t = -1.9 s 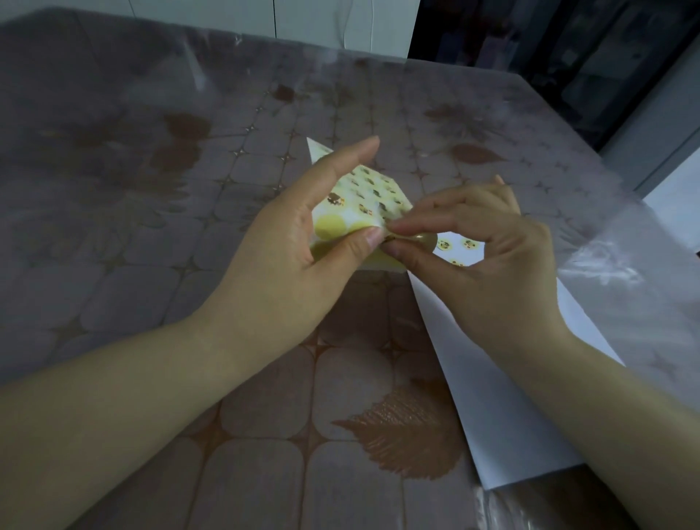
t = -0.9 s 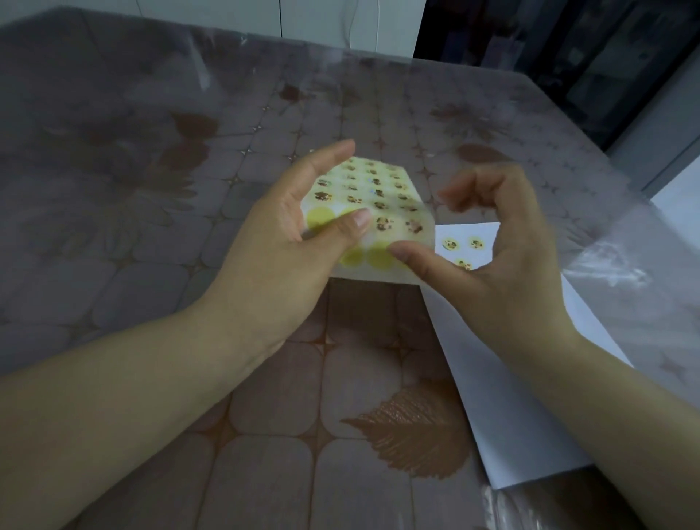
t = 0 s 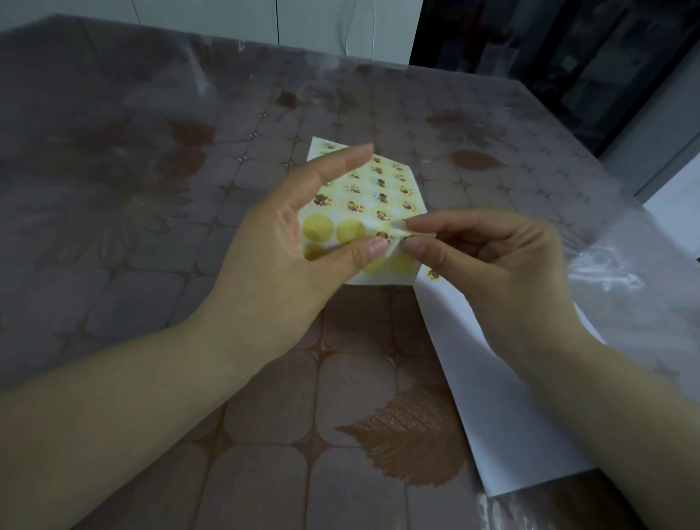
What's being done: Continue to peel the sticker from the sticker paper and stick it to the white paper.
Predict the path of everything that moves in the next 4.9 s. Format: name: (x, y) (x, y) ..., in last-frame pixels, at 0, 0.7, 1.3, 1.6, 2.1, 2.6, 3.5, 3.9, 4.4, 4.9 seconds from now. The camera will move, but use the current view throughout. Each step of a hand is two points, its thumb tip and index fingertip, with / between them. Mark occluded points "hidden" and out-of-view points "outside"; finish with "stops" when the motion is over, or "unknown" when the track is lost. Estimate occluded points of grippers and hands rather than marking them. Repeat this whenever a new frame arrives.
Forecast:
yellow sticker sheet: (366, 212) (353, 210) (357, 217) (363, 219) (364, 225) (361, 225) (362, 232) (365, 234) (369, 228) (368, 223)
round yellow sticker: (383, 237) (373, 232) (378, 229) (387, 241) (390, 241) (387, 257) (486, 267) (483, 270) (482, 270) hidden
round yellow sticker: hidden hidden (406, 229) hidden hidden hidden (399, 245) (402, 247) (411, 249) (413, 245)
left hand: (394, 243)/(381, 150) (379, 239)/(373, 169) (380, 242)/(379, 180) (387, 254)/(388, 176) (383, 236)/(397, 150) (370, 235)/(385, 158) (361, 238)/(371, 165) (364, 240)/(373, 167) (375, 247)/(382, 165) (373, 243)/(383, 164)
right hand: (406, 247)/(407, 225) (399, 243)/(403, 223) (399, 236)/(407, 203) (391, 239)/(392, 216) (391, 240)/(391, 223) (383, 257)/(385, 253) (482, 262)/(483, 264) (477, 263)/(481, 264) (471, 247)/(489, 242) (416, 247)/(419, 220)

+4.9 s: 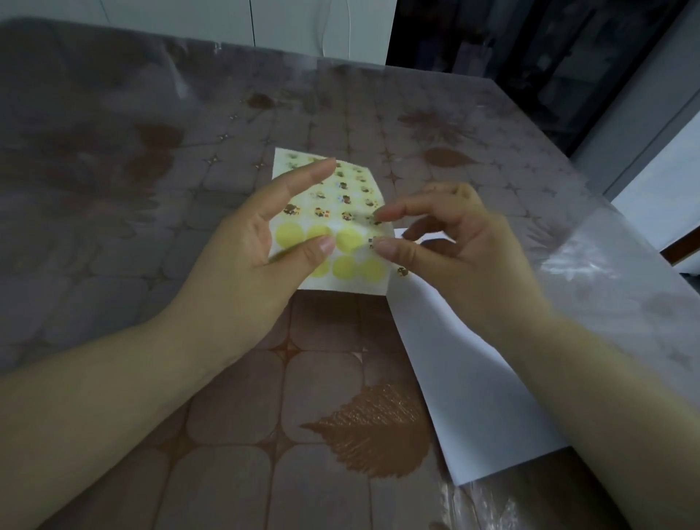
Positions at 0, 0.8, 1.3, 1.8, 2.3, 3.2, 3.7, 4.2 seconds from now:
yellow sticker sheet: (330, 221) (333, 234) (335, 227) (332, 226) (335, 223) (341, 187) (331, 195) (333, 208)
round yellow sticker: (375, 242) (386, 239) (482, 259) (478, 261) (478, 259) hidden hidden hidden
round yellow sticker: hidden hidden hidden hidden hidden (362, 231) (356, 238) (353, 244)
round yellow sticker: hidden hidden hidden hidden hidden (299, 200) (288, 211) (289, 216)
left hand: (336, 241)/(343, 163) (340, 249)/(343, 166) (335, 244)/(343, 157) (334, 245)/(339, 158) (339, 247)/(334, 148) (358, 248)/(361, 212) (360, 249)/(349, 241) (338, 229)/(346, 233)
right hand: (376, 243)/(377, 217) (388, 240)/(385, 236) (475, 259)/(476, 257) (469, 256)/(472, 255) (465, 261)/(481, 237) (379, 237)/(400, 211) (371, 239)/(376, 201) (370, 242)/(378, 199)

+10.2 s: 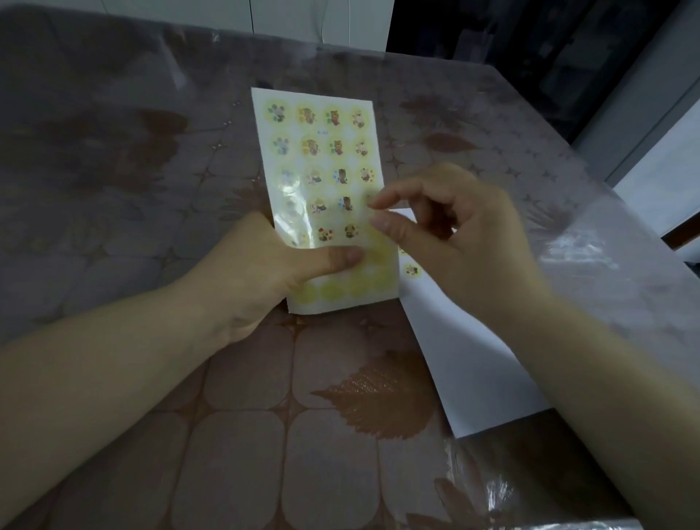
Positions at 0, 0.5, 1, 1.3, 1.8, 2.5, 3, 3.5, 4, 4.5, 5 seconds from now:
yellow sticker sheet: hidden (337, 190) (341, 193) (342, 194) (321, 206) (325, 213) (331, 205) (360, 183) (352, 198) (357, 204) (334, 216)
round yellow sticker: hidden (362, 227) (367, 228) (368, 223) (409, 215) (441, 269) (438, 262) stops
round yellow sticker: hidden (338, 235) (342, 238) (343, 237) (324, 229) (326, 236) (335, 237) (361, 222) (360, 223) (356, 238) (467, 259)
round yellow sticker: hidden hidden hidden hidden hidden hidden hidden hidden (331, 229) (322, 228) (314, 226)
right hand: (371, 215)/(372, 208) (363, 218)/(363, 193) (368, 219)/(380, 172) (369, 217)/(375, 187) (404, 216)/(415, 210) (428, 264)/(434, 260) (400, 207)/(427, 208) (367, 210)/(371, 181) (362, 206)/(362, 196) (354, 225)/(353, 226) (456, 258)/(455, 250)

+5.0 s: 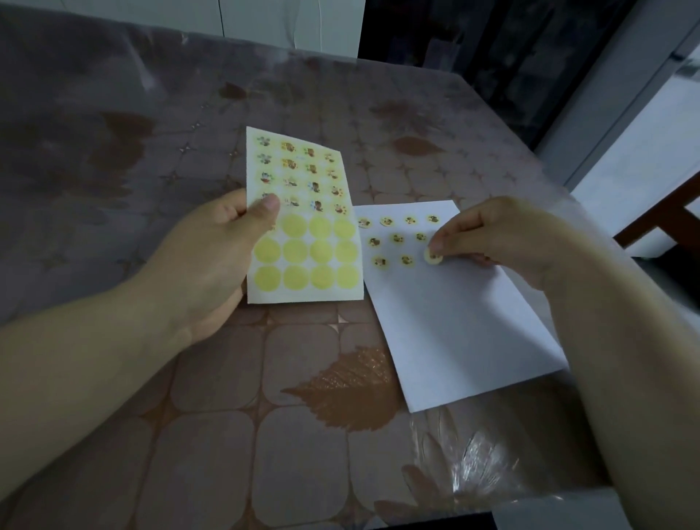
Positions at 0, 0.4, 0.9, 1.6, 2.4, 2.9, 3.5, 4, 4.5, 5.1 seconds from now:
yellow sticker sheet: (303, 216) (313, 215) (330, 232) (335, 230) (322, 228) (321, 229) (332, 222) (333, 239) (334, 246) (329, 251)
round yellow sticker: (281, 226) (277, 226) (310, 224) (320, 212) (478, 207) (458, 254) (449, 252) hidden hidden hidden
round yellow sticker: hidden (276, 199) hidden hidden hidden (287, 203) (298, 208) (313, 213) stops
left hand: (278, 196)/(305, 193) (284, 204)/(309, 193) (306, 209)/(349, 202) (316, 213)/(341, 223) (286, 203)/(299, 214) (283, 210)/(294, 210) (299, 223)/(317, 206) (319, 216)/(338, 234) (313, 209)/(317, 207) (318, 208)/(312, 173)
right hand: (422, 256)/(422, 247) (413, 246)/(438, 221) (306, 226)/(312, 198) (322, 209)/(322, 192) (468, 205)/(469, 205) (447, 253)/(451, 247) (397, 200)/(413, 198) (314, 208)/(319, 197) (314, 209)/(321, 194) (319, 210)/(319, 198)

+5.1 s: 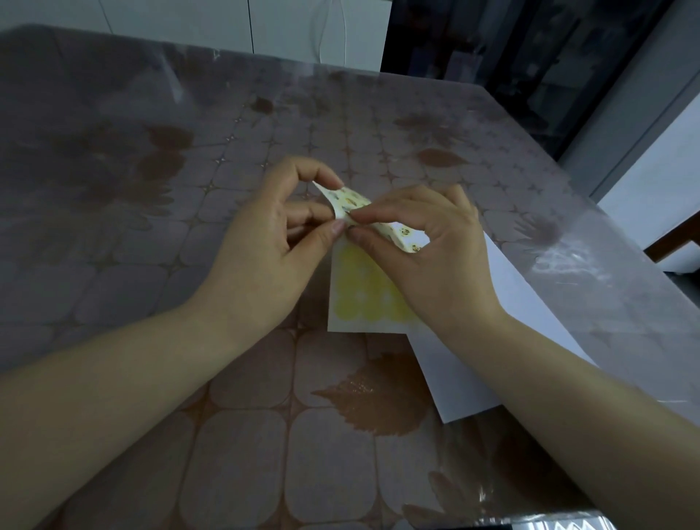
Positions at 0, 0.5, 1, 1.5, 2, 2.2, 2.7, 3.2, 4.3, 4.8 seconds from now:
yellow sticker sheet: (359, 260) (355, 258) (363, 250) (378, 264) (314, 228) (317, 229) (329, 236) (341, 215) (347, 238) (344, 255)
round yellow sticker: (350, 221) (345, 222) (345, 226) (356, 229) (438, 295) (418, 301) (410, 295) (410, 295) hidden hidden
left hand: (350, 219)/(347, 186) (343, 212)/(350, 162) (346, 212)/(350, 142) (336, 220)/(335, 149) (275, 182)/(259, 125) (277, 184)/(262, 126) (292, 196)/(281, 134) (297, 193)/(276, 120) (332, 208)/(304, 104) (341, 209)/(306, 121)
right hand: (350, 221)/(350, 209) (348, 220)/(347, 211) (349, 221)/(346, 218) (353, 231)/(362, 225) (429, 293)/(429, 294) (411, 293)/(410, 292) (398, 291)/(412, 268) (417, 167)/(415, 152) (339, 215)/(341, 203) (338, 207)/(338, 211)

